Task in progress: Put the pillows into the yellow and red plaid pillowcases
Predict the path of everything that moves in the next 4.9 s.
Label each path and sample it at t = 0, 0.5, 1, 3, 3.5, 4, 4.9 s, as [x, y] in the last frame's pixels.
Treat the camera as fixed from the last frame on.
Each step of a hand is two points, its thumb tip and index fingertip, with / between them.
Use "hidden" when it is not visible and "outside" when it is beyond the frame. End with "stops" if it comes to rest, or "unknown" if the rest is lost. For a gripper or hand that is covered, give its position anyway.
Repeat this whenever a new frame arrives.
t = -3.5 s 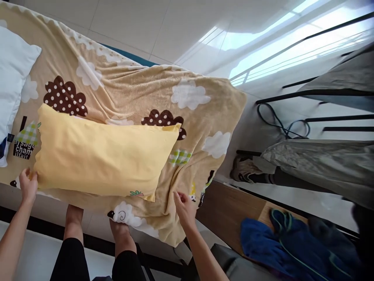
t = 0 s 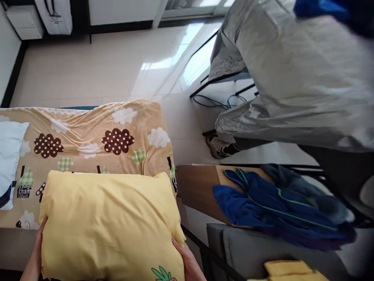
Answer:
pillow in yellow case: [111, 226] [101, 220] [102, 232] hidden hidden [348, 272] [348, 272]
yellow rabbit-print pillowcase: [289, 272] [289, 272] [289, 272] [289, 272] [289, 272] hidden outside
right hand: [170, 237]/[162, 227] outside/[173, 275] outside unknown

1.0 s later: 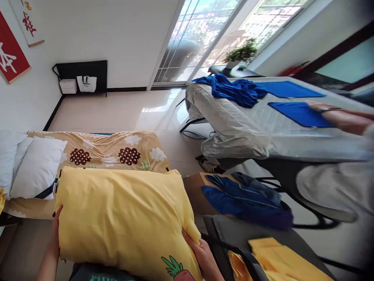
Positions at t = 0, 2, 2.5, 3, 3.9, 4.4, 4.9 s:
pillow in yellow case: [126, 219] hidden hidden [249, 196] stops
yellow rabbit-print pillowcase: [283, 261] [283, 261] [283, 261] outside [149, 199] [118, 178] [110, 182]

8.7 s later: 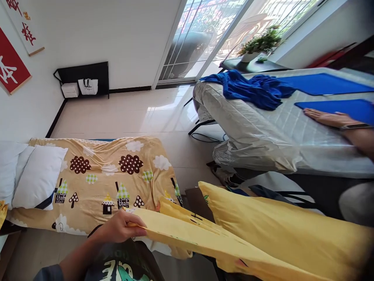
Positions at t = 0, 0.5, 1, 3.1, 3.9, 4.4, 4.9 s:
yellow rabbit-print pillowcase: [216, 242] [229, 223] [114, 179] [114, 167] [117, 170] [117, 171] [115, 167]
left hand: [149, 234]/[147, 236] [155, 222]/[156, 227] [86, 194]/[89, 201] [97, 156]/[92, 151] [92, 158]/[89, 154] stops

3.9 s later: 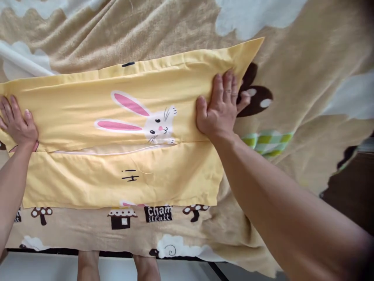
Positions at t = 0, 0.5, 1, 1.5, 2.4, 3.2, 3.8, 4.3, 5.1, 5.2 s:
yellow rabbit-print pillowcase: [123, 137] [124, 137] [117, 133] [110, 135] [109, 138] [109, 139] [111, 139] [114, 140] [125, 139] [128, 134]
left hand: [28, 111]/[11, 97] [30, 113]/[14, 98] [32, 115]/[16, 100] [32, 116]/[18, 101] [65, 181]/[58, 168] [71, 189]/[62, 178] [96, 165]/[88, 148] [68, 169]/[53, 153] [45, 117]/[29, 103] [44, 117]/[29, 102]
right hand: [203, 96]/[221, 76] [71, 134]/[71, 116] [145, 115]/[159, 93] [154, 96]/[159, 73] [108, 178]/[102, 164] [155, 189]/[162, 176] [123, 162]/[121, 146] [175, 162]/[190, 146] [146, 107]/[154, 86] [76, 124]/[68, 107]

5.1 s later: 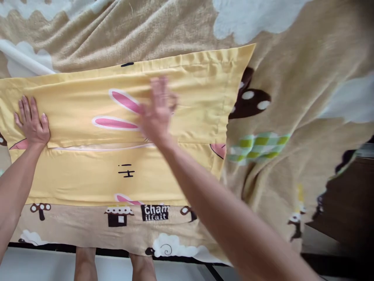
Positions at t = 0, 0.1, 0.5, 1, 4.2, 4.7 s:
yellow rabbit-print pillowcase: [123, 137] [126, 131] [115, 133] [117, 138] hidden hidden
right hand: [144, 105]/[152, 85] [75, 121]/[68, 104] [151, 90]/[158, 69] [204, 93]/[227, 73] unknown

